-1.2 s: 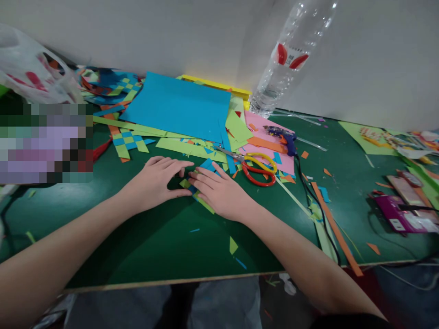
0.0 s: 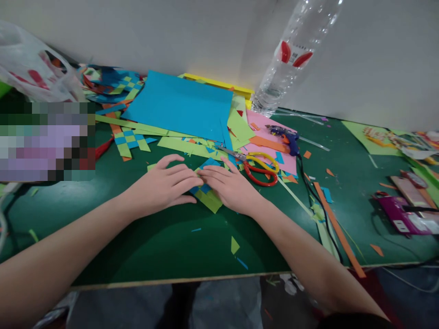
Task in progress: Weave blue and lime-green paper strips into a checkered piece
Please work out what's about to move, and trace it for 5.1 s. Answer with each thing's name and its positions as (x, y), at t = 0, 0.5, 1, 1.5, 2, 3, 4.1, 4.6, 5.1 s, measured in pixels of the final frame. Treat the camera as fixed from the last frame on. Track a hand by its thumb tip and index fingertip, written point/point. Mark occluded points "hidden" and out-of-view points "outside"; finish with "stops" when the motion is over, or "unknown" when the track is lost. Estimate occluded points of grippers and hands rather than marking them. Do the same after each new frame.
blue and lime-green woven paper piece: (205, 187) (204, 188) (203, 187) (203, 186) (203, 183) (200, 188) stops
left hand: (197, 196)/(201, 187) (198, 193)/(203, 189) (198, 191)/(195, 194) (194, 189)/(195, 194) (196, 192)/(198, 194) (190, 197)/(188, 198) (190, 184)/(197, 177) (193, 190)/(189, 165) (187, 178)/(187, 167)
right hand: (210, 186)/(197, 180) (207, 187)/(195, 179) (207, 188)/(195, 182) (203, 191)/(196, 186) (202, 191)/(196, 188) (224, 174)/(213, 171) (239, 160)/(232, 160) (238, 161)/(232, 163) (234, 165)/(228, 167)

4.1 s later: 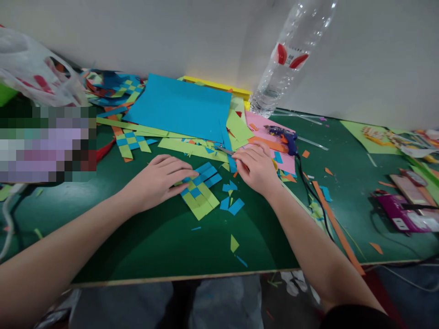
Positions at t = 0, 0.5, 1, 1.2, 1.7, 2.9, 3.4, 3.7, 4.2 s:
left hand: (189, 183)/(197, 176) (192, 189)/(189, 165) (187, 178)/(187, 167) (191, 185)/(188, 168) (185, 188)/(194, 197) (184, 190)/(197, 198) (182, 187)/(200, 192) (178, 181)/(201, 181) (180, 181)/(202, 182)
right hand: (237, 159)/(231, 159) (237, 161)/(231, 163) (233, 165)/(227, 167) (236, 165)/(226, 165) (235, 166)/(225, 167) stops

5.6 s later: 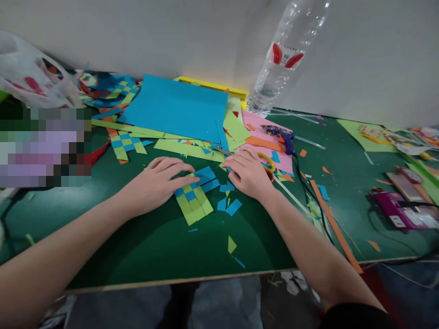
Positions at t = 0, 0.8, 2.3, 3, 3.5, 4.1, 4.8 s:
blue and lime-green woven paper piece: (192, 193) (193, 193) (187, 185) (181, 171) (177, 165) (170, 159) (166, 154)
left hand: (174, 180)/(198, 181) (188, 185)/(191, 166) (184, 178)/(182, 163) (175, 164)/(171, 153) (169, 159)/(164, 147) (162, 152)/(154, 141) (156, 148)/(147, 137)
right hand: (230, 168)/(222, 169) (230, 167)/(222, 169) (214, 187)/(214, 171) (217, 186)/(215, 192) (214, 189)/(217, 194) (215, 190)/(220, 202) (232, 164)/(232, 170)

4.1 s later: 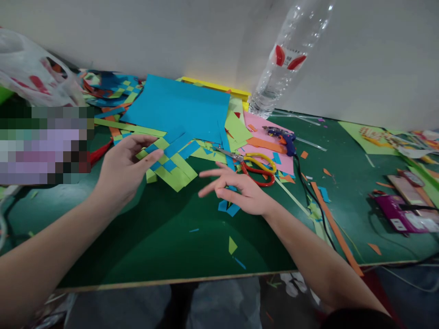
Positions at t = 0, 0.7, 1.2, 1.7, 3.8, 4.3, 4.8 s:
blue and lime-green woven paper piece: (172, 159) (168, 154) (170, 155) (183, 169) (196, 180) (195, 180) (201, 165)
left hand: (164, 152)/(156, 141) (158, 148)/(149, 136) (160, 148)/(150, 137) (176, 164)/(169, 150) unknown
right hand: (216, 191)/(221, 202) (234, 165)/(234, 170) (222, 174)/(216, 171) (219, 177)/(214, 177) (210, 188)/(214, 194) (210, 188)/(214, 195) (216, 179)/(215, 183)

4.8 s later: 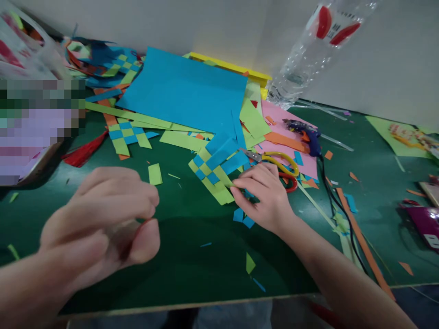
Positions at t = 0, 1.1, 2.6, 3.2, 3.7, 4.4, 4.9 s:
blue and lime-green woven paper piece: (216, 168) (206, 179) (205, 184) (178, 160) (191, 169) (215, 199) (210, 197)
right hand: (235, 187)/(233, 191) (232, 191)/(228, 195) (238, 193)/(229, 181) (246, 182)/(262, 202) (255, 182)/(237, 175) (225, 211)/(217, 210) (223, 212)/(217, 214)

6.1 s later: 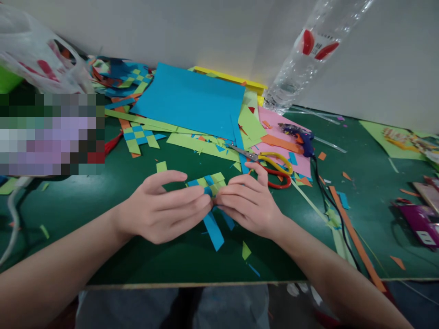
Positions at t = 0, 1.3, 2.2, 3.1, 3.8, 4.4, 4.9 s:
blue and lime-green woven paper piece: (212, 196) (214, 195) (214, 196) (214, 193) (212, 189) (218, 176) (214, 187)
left hand: (195, 202)/(206, 211) (197, 204)/(205, 209) (204, 208)/(206, 213) (205, 199)/(207, 207) (203, 192)/(201, 202) (193, 173)/(209, 153) (214, 195)/(213, 183)
right hand: (218, 201)/(219, 204) (223, 201)/(224, 208) (221, 207)/(224, 215) (224, 200)/(223, 207) (237, 171)/(237, 160) (240, 168)/(245, 161) (232, 180)/(233, 168)

